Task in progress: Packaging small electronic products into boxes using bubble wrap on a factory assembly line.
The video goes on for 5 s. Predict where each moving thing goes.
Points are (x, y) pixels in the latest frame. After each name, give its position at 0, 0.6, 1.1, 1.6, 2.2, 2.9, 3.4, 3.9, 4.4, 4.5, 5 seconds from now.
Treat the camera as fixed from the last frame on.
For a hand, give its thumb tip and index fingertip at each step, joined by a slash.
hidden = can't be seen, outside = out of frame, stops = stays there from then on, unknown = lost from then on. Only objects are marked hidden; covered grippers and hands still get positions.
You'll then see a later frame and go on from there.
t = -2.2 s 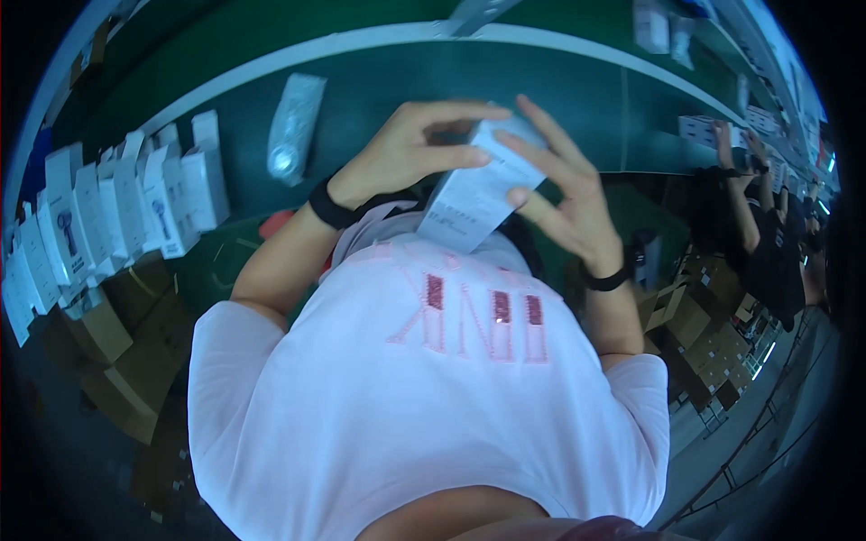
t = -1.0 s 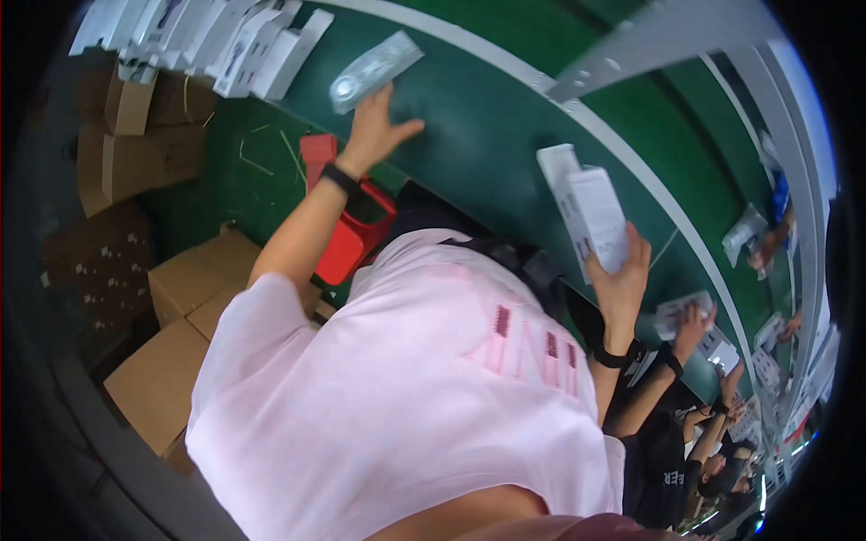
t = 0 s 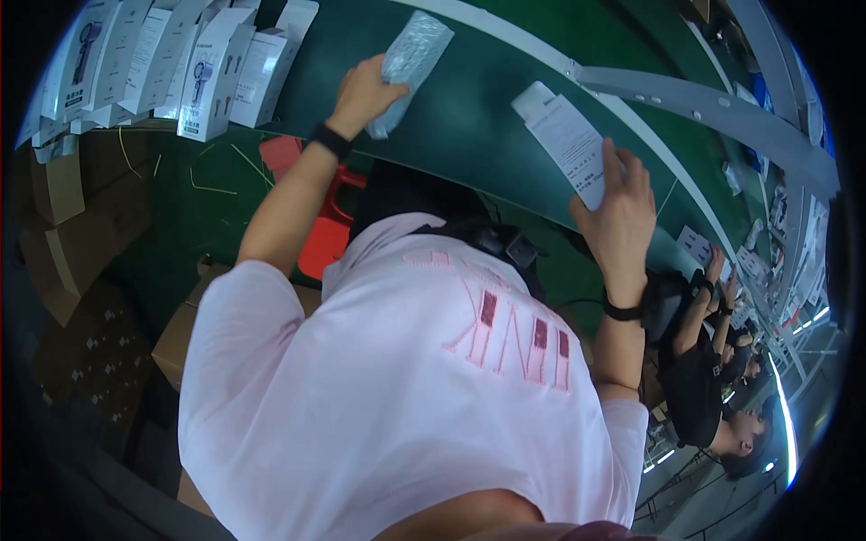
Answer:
white product box: (568, 146) (592, 115) (588, 111) (577, 99) (577, 99) (586, 275) (599, 345) (622, 330) (663, 412) (676, 374) (640, 301)
bubble-wrapped handheld fan: (409, 70) (446, 85) (500, 122) (544, 199) (614, 184) (634, 100) (703, 185) (722, 165) (668, 205) (686, 230) (711, 231)
left hand: (406, 89)/(398, 67) (443, 78)/(471, 78) (468, 180)/(485, 131) (521, 195)/(529, 159) (477, 65)/(444, 59) (540, 128)/(526, 136) (614, 172)/(590, 161) (581, 192)/(576, 167) (575, 218)/(574, 180) (588, 212)/(583, 165) (585, 195)/(582, 135)
right hand: (592, 199)/(611, 143) (606, 160)/(634, 108) (622, 184)/(672, 98) (582, 268)/(607, 247) (665, 147)/(658, 134) (742, 103)/(729, 70) (797, 151)/(787, 120) (818, 199)/(807, 152) (773, 210)/(771, 179) (781, 217)/(778, 184) (774, 207)/(782, 178)

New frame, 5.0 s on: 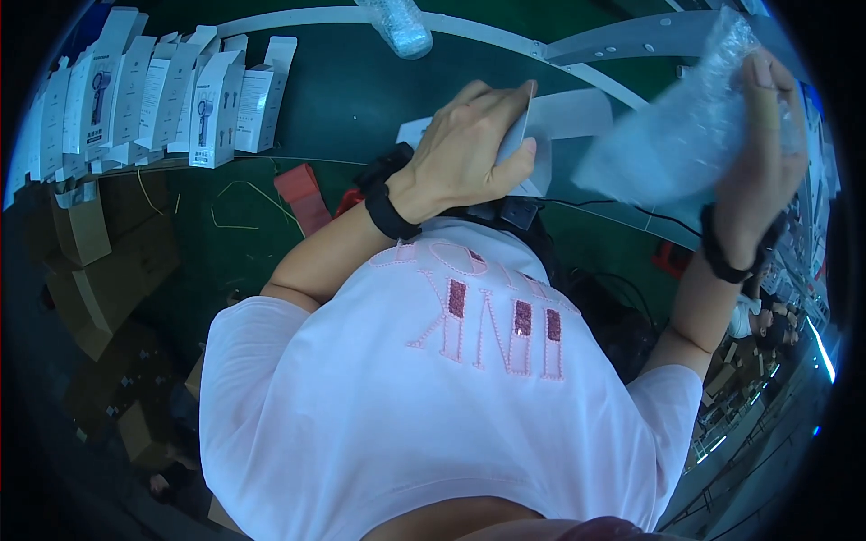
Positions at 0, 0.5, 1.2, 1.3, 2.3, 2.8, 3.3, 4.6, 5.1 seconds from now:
white product box: (521, 156) (506, 132) (492, 164) (479, 160) (534, 214) (544, 218) (568, 229) (703, 210) (703, 210)
bubble-wrapped handheld fan: (670, 135) (652, 183) (503, 125) (491, 125) hidden hidden hidden hidden hidden
bubble-wrapped handheld fan: hidden hidden hidden hidden hidden hidden hidden (685, 98) (718, 181)
left hand: (537, 145)/(528, 96) (491, 90)/(492, 56) (462, 106)/(473, 87) (450, 112)/(458, 83) (549, 135)/(568, 143) (558, 207)/(577, 165) (610, 217)/(616, 171) (696, 85)/(687, 74) (710, 135)/(701, 130)
right hand: (727, 85)/(725, 56) (667, 147)/(655, 96) (543, 120)/(523, 104) (522, 118)/(501, 106) (564, 196)/(550, 189) (601, 190)/(596, 135) (641, 223)/(637, 192) (714, 204)/(743, 206) (731, 223)/(753, 201)

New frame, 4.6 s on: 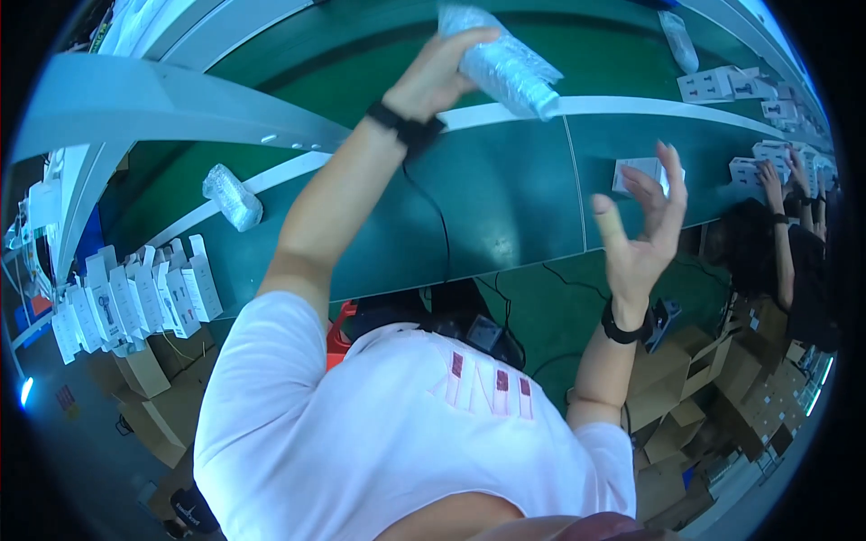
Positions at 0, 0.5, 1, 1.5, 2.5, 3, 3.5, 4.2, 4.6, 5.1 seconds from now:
white product box: (177, 298) (177, 298) (177, 298) (177, 298) (181, 298) (267, 269) (281, 299) (229, 370) (207, 373) (227, 315)
bubble-wrapped handheld fan: (503, 65) (392, 231) (254, 284) (178, 361) (265, 316) (389, 283) (348, 289) (153, 355) (180, 362) (207, 288)
left hand: (493, 37)/(490, 32) (309, 190)/(361, 161) (209, 284)/(249, 235) (197, 371)/(207, 307) (188, 281)/(164, 278) (258, 225)/(282, 237) (257, 249)/(292, 243) (195, 324)/(223, 303) (192, 351)/(193, 308) (187, 301)/(199, 277)
right hand: (600, 194)/(668, 153) (470, 287)/(491, 202) (297, 342)/(287, 327) (131, 351)/(118, 350) (233, 276)/(241, 253) (373, 203)/(369, 205) (312, 279)/(309, 261) (88, 411)/(68, 370) (166, 360)/(164, 327) (321, 168)/(330, 141)

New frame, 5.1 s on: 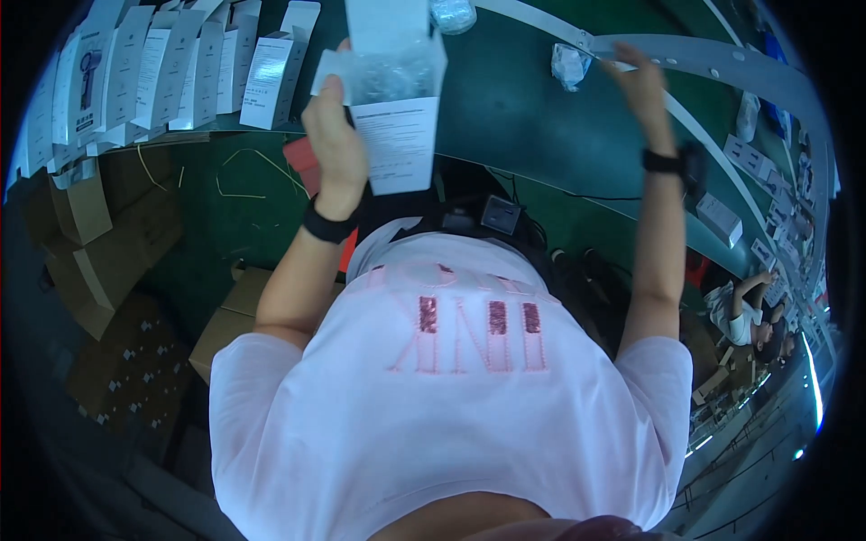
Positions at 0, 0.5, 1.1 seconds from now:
white product box: (392, 128) (467, 167) (444, 281)
bubble-wrapped handheld fan: (390, 74) (509, 94) hidden
small plastic accessory packet: (570, 65) (658, 46) hidden
left hand: (337, 77)/(367, 52) (440, 62)/(484, 68) (508, 197)/(503, 93)
right hand: (609, 60)/(619, 45) (678, 37)/(672, 20) (566, 202)/(524, 171)

